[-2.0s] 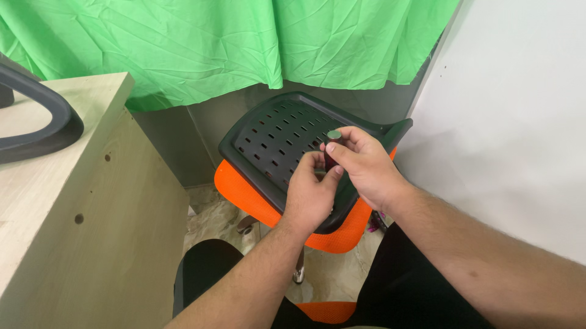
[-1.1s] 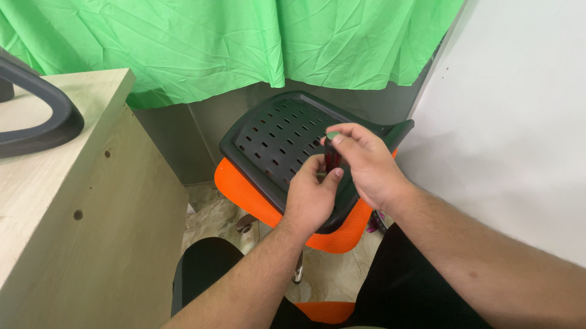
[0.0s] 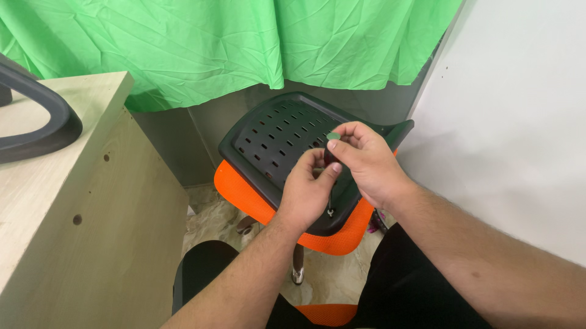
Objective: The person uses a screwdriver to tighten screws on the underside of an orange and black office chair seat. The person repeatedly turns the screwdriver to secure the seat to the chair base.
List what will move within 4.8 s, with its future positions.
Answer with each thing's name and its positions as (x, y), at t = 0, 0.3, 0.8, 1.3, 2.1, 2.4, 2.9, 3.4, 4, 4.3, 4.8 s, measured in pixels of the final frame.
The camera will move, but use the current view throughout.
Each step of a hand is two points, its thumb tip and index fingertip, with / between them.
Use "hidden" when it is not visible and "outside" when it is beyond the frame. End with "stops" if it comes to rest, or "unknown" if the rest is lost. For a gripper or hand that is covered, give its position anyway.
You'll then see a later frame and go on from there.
screwdriver with dark red handle: (331, 160) (330, 159) (330, 161) (331, 159) (331, 160) (327, 166) (326, 172) (328, 168) stops
left hand: (338, 167)/(332, 158) (334, 162)/(334, 155) (337, 167)/(325, 157) (334, 162)/(334, 153) (334, 165)/(337, 158) (335, 173)/(331, 162) (337, 181)/(324, 164) (328, 171)/(333, 163) (332, 175)/(333, 166) stops
right hand: (333, 140)/(330, 134) (331, 142)/(330, 131) (329, 143)/(330, 134) (337, 140)/(323, 137) (331, 153)/(317, 139) (328, 156)/(319, 139) (324, 158)/(319, 141) (334, 148)/(319, 146) (332, 150)/(317, 144) (334, 150)/(319, 145) (332, 147)/(322, 142)

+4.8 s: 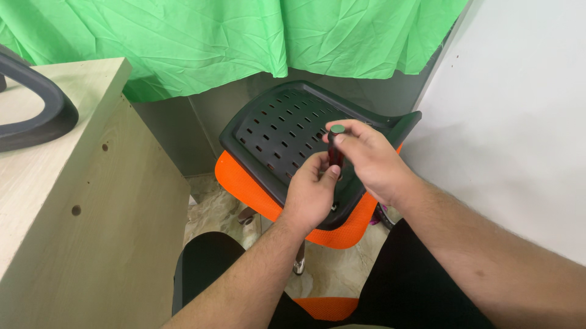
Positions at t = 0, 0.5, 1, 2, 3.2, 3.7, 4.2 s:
screwdriver with dark red handle: (336, 158) (335, 161) (334, 161) (339, 162) (337, 164) (339, 171) (335, 166)
left hand: (339, 166)/(338, 157) (343, 169)/(334, 160) (343, 170)/(334, 157) (343, 172)/(334, 163) (340, 189)/(335, 173) (332, 210)/(328, 204) (329, 212)/(326, 211)
right hand: (340, 138)/(329, 131) (336, 140)/(332, 133) (342, 138)/(329, 136) (337, 143)/(335, 129) (338, 147)/(331, 122) (336, 157)/(330, 135) (341, 153)/(325, 127)

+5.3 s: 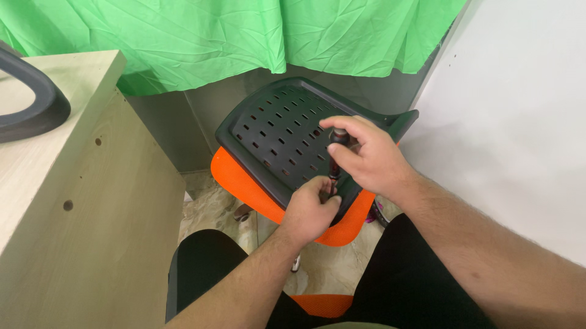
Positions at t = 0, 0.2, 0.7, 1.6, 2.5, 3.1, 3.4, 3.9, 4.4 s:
left hand: (336, 201)/(332, 193) (346, 176)/(330, 160) (340, 165)/(337, 154) (338, 164)/(334, 154) (341, 163)/(337, 150) (342, 173)/(333, 166) (345, 173)/(333, 161) (346, 170)/(342, 161) (338, 216)/(331, 202)
right hand: (333, 148)/(324, 123) (330, 155)/(326, 134) (342, 142)/(330, 132) (343, 139)/(334, 124) (339, 138)/(328, 122) (334, 144)/(334, 130) (336, 143)/(334, 131) (337, 139)/(333, 126) (341, 138)/(337, 134)

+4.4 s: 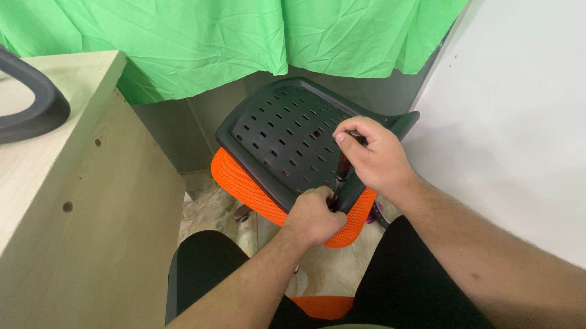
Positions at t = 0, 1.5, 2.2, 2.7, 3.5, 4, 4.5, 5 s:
screwdriver with dark red handle: (344, 166) (304, 177) (375, 160) (362, 161) (293, 171) (310, 181) (302, 184) (306, 185)
office chair with orange seat: (266, 199) (307, 211) (290, 209) (282, 208) (263, 198) (251, 193) (241, 187) (247, 189)
left hand: (338, 216)/(330, 203) (275, 212)/(264, 195) (359, 190)/(367, 166) (346, 191)/(352, 172) (283, 188)/(269, 178) (295, 192)/(296, 174) (284, 190)/(287, 171) (306, 191)/(305, 181)
right hand: (340, 139)/(336, 134) (305, 190)/(299, 173) (381, 174)/(376, 150) (363, 171)/(362, 152) (292, 185)/(289, 164) (317, 182)/(312, 169) (328, 201)/(318, 182) (327, 201)/(324, 196)

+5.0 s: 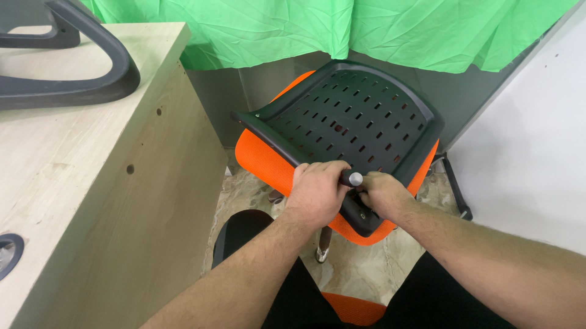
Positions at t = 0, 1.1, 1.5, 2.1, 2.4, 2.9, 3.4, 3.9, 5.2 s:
screwdriver with dark red handle: (348, 178) (343, 182) (344, 187) (349, 184) (349, 183) (357, 180) (358, 180) (359, 179) (409, 161)
office chair with orange seat: (281, 170) (281, 170) (281, 170) (281, 170) (281, 170) (281, 170) (281, 170) (281, 170) (288, 181)
left hand: (348, 184)/(348, 174) (352, 188)/(347, 178) (354, 192)/(349, 179) (356, 191)/(351, 180) (358, 189)/(352, 179) (362, 189)/(355, 176) (362, 188)/(357, 175) (363, 189)/(357, 175) (378, 204)/(363, 198)
right hand: (365, 197)/(362, 191) (364, 214)/(360, 210) (370, 216)/(363, 212) (378, 209)/(369, 202) (374, 207)/(370, 205) (379, 210)/(371, 204) (377, 207)/(373, 200) (375, 197)/(382, 196) (410, 160)/(409, 153)

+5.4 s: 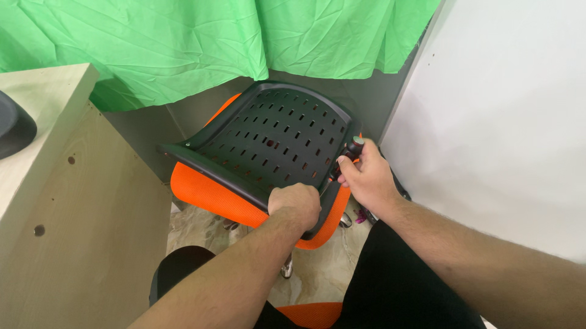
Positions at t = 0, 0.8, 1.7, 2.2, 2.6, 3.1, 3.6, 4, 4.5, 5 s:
screwdriver with dark red handle: (342, 164) (345, 166) (342, 165) (326, 165) (321, 165) (319, 163) stops
left hand: (316, 211)/(306, 213) (304, 210)/(306, 211) (302, 211)/(306, 214) (304, 211)/(307, 208) (334, 186)/(318, 175) (322, 177)/(318, 165) (323, 176)/(315, 169) (322, 174)/(322, 169) (321, 178)/(315, 170) (322, 174)/(320, 165)
right hand: (341, 159)/(347, 150) (346, 157)/(353, 135) (344, 156)/(353, 132) (332, 155)/(332, 131) (326, 152)/(321, 130) (331, 139)/(314, 134) (315, 143)/(314, 136) (326, 142)/(313, 137) (315, 145)/(317, 139) (318, 145)/(311, 139)

